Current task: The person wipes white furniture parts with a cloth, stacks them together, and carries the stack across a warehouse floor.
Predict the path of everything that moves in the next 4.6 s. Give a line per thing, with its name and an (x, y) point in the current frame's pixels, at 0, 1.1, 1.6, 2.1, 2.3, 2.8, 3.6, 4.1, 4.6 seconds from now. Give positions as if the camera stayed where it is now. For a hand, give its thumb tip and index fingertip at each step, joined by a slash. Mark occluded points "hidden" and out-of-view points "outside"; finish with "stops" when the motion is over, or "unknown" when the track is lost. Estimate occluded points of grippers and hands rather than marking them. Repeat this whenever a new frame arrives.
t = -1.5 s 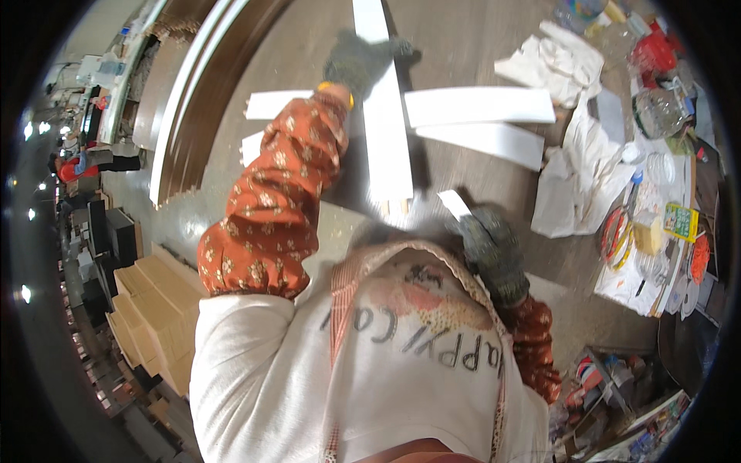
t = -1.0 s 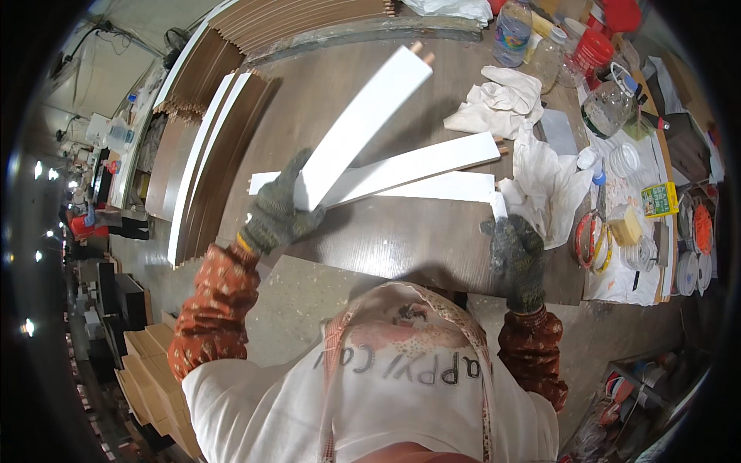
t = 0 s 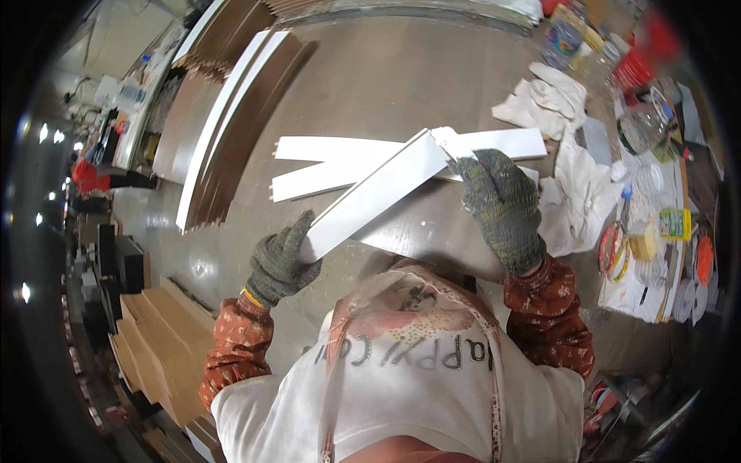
white board with dowels: (376, 192) (230, 211) (201, 196) (185, 195) (169, 198) (170, 165) (224, 103) (233, 96) (242, 74)
small scraper blade: (453, 145) (429, 125) (423, 127) (424, 133) (418, 105) (259, 78) (306, 79) (262, 80) (348, 35)
left hand: (316, 259)/(309, 214) (217, 195)/(257, 186) (172, 145)/(198, 129) (151, 161)/(168, 148) (168, 168)/(170, 167) (195, 144)/(181, 137) (247, 117)/(227, 98) (250, 121)/(235, 96) (261, 92)/(244, 67)
right hand: (471, 186)/(464, 154) (436, 146)/(427, 145) (435, 154)/(424, 156) (427, 156)/(417, 156) (423, 127)/(414, 129) (272, 99)/(263, 103) (312, 99)/(302, 103) (269, 96)/(261, 95) (352, 75)/(347, 59)

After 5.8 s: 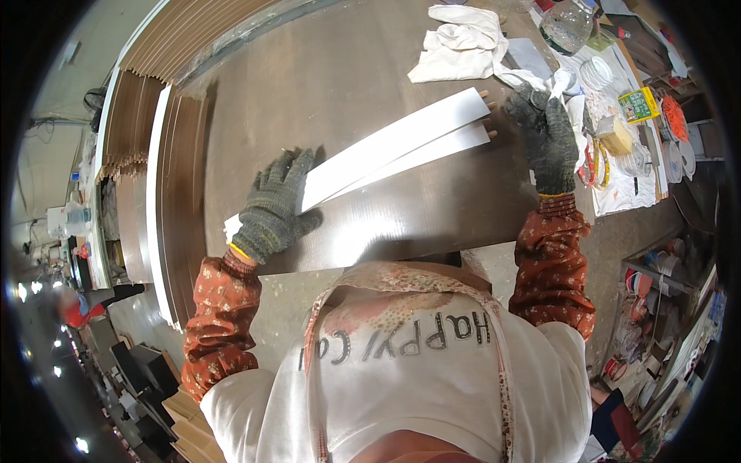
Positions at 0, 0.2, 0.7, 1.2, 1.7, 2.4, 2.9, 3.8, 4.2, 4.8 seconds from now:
white board with dowels: (365, 156) (372, 153) (377, 157) (338, 172) (354, 163) (370, 157) (375, 155) (192, 200) (161, 216) (165, 207)
white board with dowels: (388, 169) (387, 168) (380, 168) (391, 157) (364, 162) stops
small scraper blade: (524, 90) (523, 83) (518, 126) (514, 124) (510, 122) (491, 138) (495, 133) (472, 117) (365, 202) (326, 206)
left hand: (317, 206)/(308, 154) (345, 195)/(328, 150) (360, 193)/(343, 149) (365, 180)/(344, 143) (352, 194)/(324, 149) (357, 189)/(349, 147) (360, 187)/(353, 146) (166, 170)/(183, 130) (87, 227)/(97, 191) (105, 234)/(111, 209)
right hand: (550, 103)/(528, 93) (544, 104)/(522, 95) (530, 149)/(516, 146) (507, 127)/(486, 128) (519, 155)/(517, 134) (510, 165)/(501, 152) (515, 165)/(509, 147) (477, 148)/(470, 146) (384, 207)/(374, 209) (373, 229)/(350, 212)

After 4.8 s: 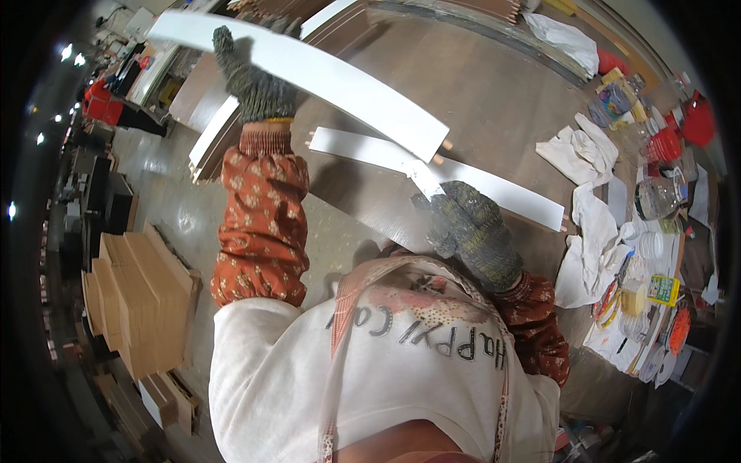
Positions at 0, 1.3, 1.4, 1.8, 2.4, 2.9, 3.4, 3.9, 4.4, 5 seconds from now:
white board with dowels: (303, 67) (321, 191) (322, 191) (318, 194) (315, 194) (312, 197) (285, 197) (335, 131) (325, 132) (245, 181)
small scraper blade: (425, 181) (424, 179) (425, 178) (425, 173) (426, 174) (374, 209) (368, 152) (639, 261) hidden hidden
white cloth: (588, 249) (588, 249) (588, 249) (588, 249) (588, 249) (588, 249) (588, 249) (588, 249) (588, 249) (344, 140)
left hand: (232, 36)/(251, 27) (295, 198)/(292, 187) (292, 198)/(291, 187) (292, 201)/(292, 188) (288, 200)/(285, 189) (297, 200)/(284, 190) (287, 205)/(264, 186) (263, 120)/(261, 89) (267, 121)/(281, 88) (288, 174)/(277, 137)
right hand: (444, 225)/(439, 200) (437, 199)/(434, 181) (436, 197)/(436, 177) (432, 195)/(432, 180) (433, 196)/(433, 179) (390, 220)/(386, 199) (399, 178)/(397, 155) (623, 272)/(633, 265) (635, 315)/(658, 309) (421, 178)/(414, 137)

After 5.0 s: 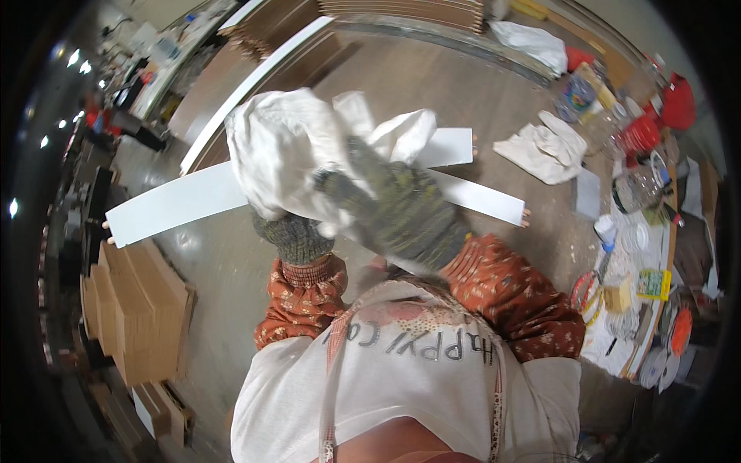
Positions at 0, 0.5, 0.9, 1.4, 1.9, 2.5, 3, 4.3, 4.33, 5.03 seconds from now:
white board with dowels: (229, 185) (226, 209) (214, 178) (269, 99) (388, 172) (402, 179) (395, 168) (390, 171) (389, 171) (364, 189)
white cloth: (313, 150) (263, 148) (441, 68) (465, 105) (460, 87) (400, 103) (457, 85) (487, 63) stops
cream cloth: (544, 148) (544, 148) (544, 148) (544, 148) (544, 148) (544, 148) (544, 148) (551, 144) (544, 134) (397, 118)
gray sanding sponge: (587, 193) (587, 193) (587, 193) (587, 193) (587, 193) (587, 193) (587, 193) (584, 141) (574, 131) (415, 79)
left hand: (264, 180)/(256, 149) (185, 212)/(175, 189) (174, 186)/(167, 162) (219, 120)/(213, 109) (318, 214)/(320, 196) (362, 241)/(362, 223) (340, 253)/(332, 209) (328, 265)/(313, 232) (327, 266)/(311, 232) (314, 269)/(295, 230)
right hand: (381, 181)/(371, 145) (362, 154)/(323, 127) (452, 95)/(466, 63) (376, 126)/(381, 92) (408, 106)/(419, 75) (418, 119)/(424, 104) (456, 97)/(457, 91) (564, 156)/(585, 120) (552, 141)/(570, 105) (420, 106)/(415, 67)

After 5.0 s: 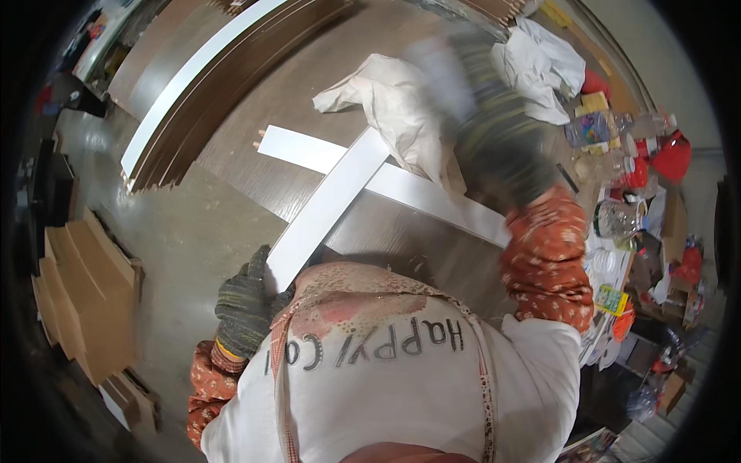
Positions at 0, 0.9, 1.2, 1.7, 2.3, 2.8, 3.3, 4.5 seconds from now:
white board with dowels: (342, 191) (341, 176) (345, 166) (334, 165) (307, 185) (285, 196) (60, 180) (260, 164)
cream cloth: (394, 110) (398, 63) (398, 63) (398, 63) (398, 63) (398, 63) (398, 63) (422, 112)
gray sanding sponge: (440, 75) (348, 121) (412, 54) (413, 56) (227, 235) (464, 70) (475, 128) (475, 128)
left hand: (289, 290)/(261, 245) (279, 288)/(258, 243) (274, 286)/(250, 245) (292, 262)/(265, 216) (259, 273)/(217, 246) (239, 285)/(206, 263) (144, 240)/(38, 191) (275, 181)/(252, 128)
right hand: (431, 104)/(437, 55) (359, 146)/(341, 119) (405, 77)/(405, 51) (411, 71)/(412, 38) (256, 248)/(219, 240) (461, 90)/(484, 46) (205, 159)/(231, 105) (459, 129)/(453, 72)

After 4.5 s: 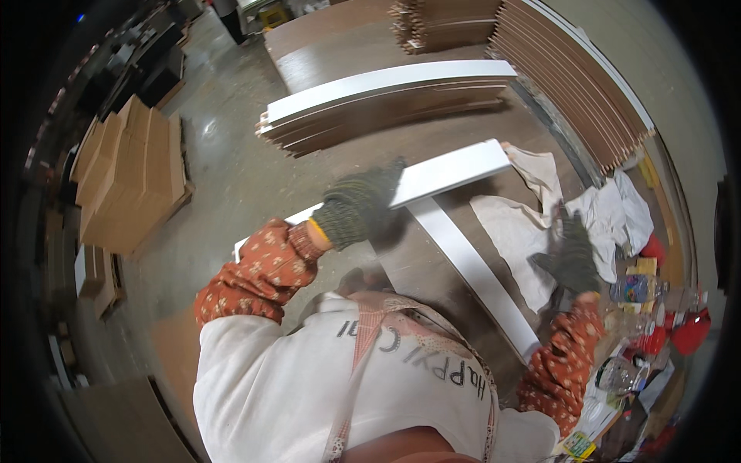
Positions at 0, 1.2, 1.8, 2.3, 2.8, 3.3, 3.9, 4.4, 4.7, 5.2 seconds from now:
white board with dowels: (388, 190) (380, 200) (552, 230) (560, 243) (536, 270) (526, 258) (532, 289) (524, 290) stops
cream cloth: (521, 226) (555, 187) (562, 260) stops
left hand: (389, 210)/(399, 159) (354, 216)/(376, 168) (519, 223)/(541, 158) (542, 274)/(545, 267) (523, 294)/(534, 289) (520, 274)/(530, 269) (537, 297)/(546, 291) (534, 286)/(541, 284) (529, 285)/(542, 281) (528, 305)/(543, 291)
right hand: (539, 254)/(559, 207) (572, 196)/(589, 186) (495, 351)/(512, 318) outside outside outside (483, 384)/(490, 376) (484, 376)/(490, 367) (487, 373)/(496, 365) (481, 366)/(506, 354)

